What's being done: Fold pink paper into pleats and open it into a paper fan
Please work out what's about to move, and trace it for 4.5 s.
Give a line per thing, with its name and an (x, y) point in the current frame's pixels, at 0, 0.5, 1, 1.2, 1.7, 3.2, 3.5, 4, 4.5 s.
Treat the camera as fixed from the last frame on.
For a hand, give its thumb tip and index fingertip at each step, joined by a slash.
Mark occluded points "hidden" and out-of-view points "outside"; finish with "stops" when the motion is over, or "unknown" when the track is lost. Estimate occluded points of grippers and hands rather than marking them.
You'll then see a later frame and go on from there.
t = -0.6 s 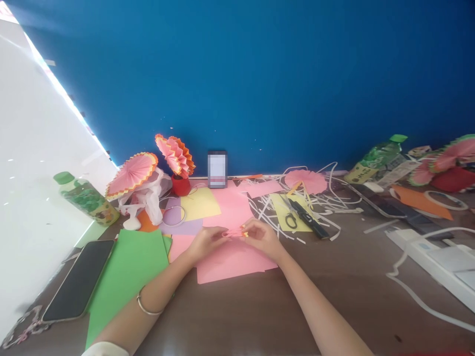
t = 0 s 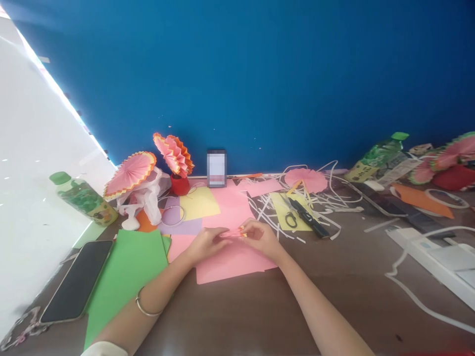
small pink pleated paper fan: (234, 233) (237, 229) (234, 225) (234, 226) (232, 224) (236, 226) (237, 224) (237, 228) (238, 233)
left hand: (241, 236)/(244, 234) (239, 233)/(245, 230) (239, 233)/(241, 229) (237, 232)/(240, 231) (235, 230)/(233, 232) (196, 195)/(198, 198) (197, 196)/(198, 197) (194, 194)/(194, 195) (188, 198)/(190, 200)
right hand: (254, 234)/(257, 232) (253, 238)/(254, 212) (252, 226)/(252, 221) (252, 224)/(249, 220) (252, 222)/(250, 220) (262, 219)/(264, 210) (264, 217)/(263, 211) (264, 216)/(263, 211) (261, 217)/(260, 215)

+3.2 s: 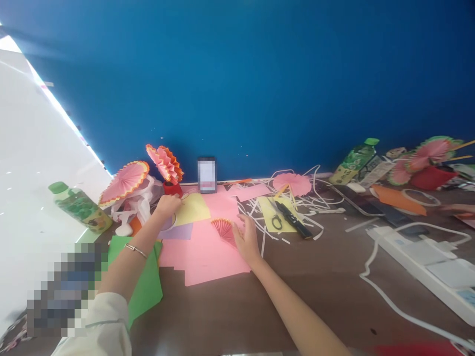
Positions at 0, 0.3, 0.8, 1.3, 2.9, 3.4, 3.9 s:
left hand: (189, 200)/(191, 203) (189, 202)/(191, 203) (187, 199)/(187, 201) (181, 203)/(183, 206) (176, 216)/(179, 218) (179, 220)/(183, 223) (169, 215)/(173, 219)
right hand: (249, 221)/(251, 213) (251, 219)/(251, 214) (251, 219)/(251, 214) (248, 220)/(248, 218) (208, 213)/(205, 211) unknown

